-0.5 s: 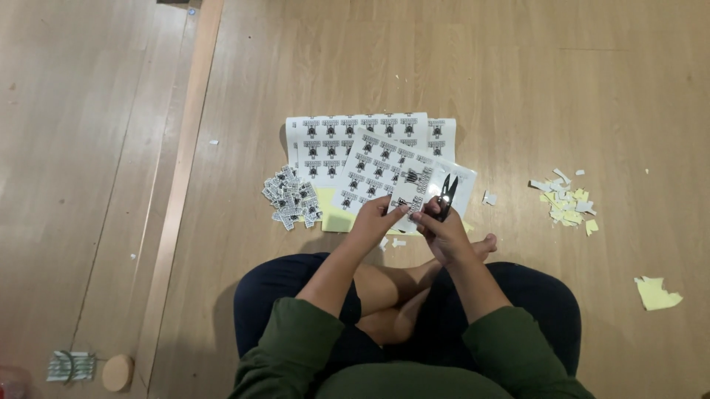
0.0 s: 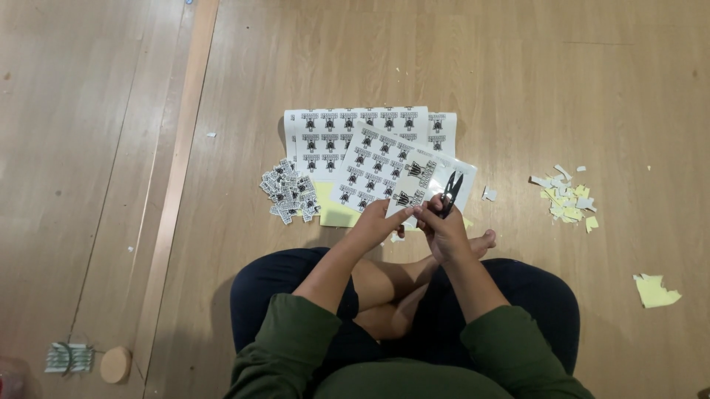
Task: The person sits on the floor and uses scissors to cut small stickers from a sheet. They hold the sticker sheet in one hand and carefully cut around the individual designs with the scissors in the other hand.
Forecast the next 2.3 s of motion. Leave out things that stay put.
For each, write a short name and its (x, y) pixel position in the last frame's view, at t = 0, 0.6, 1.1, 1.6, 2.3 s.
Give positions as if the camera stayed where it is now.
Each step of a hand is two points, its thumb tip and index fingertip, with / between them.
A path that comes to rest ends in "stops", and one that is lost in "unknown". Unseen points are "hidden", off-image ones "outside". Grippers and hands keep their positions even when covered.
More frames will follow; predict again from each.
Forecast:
printed sticker strip: (412, 183) (389, 165) (402, 167) stops
small black scissors: (448, 195) (407, 215) (404, 212) (406, 208) (407, 207)
left hand: (409, 209)/(406, 218) (387, 190)/(381, 183) (390, 188)/(386, 192) (399, 192)/(386, 185) (394, 188)/(391, 203)
right hand: (415, 206)/(437, 207) (411, 214)/(400, 219) stops

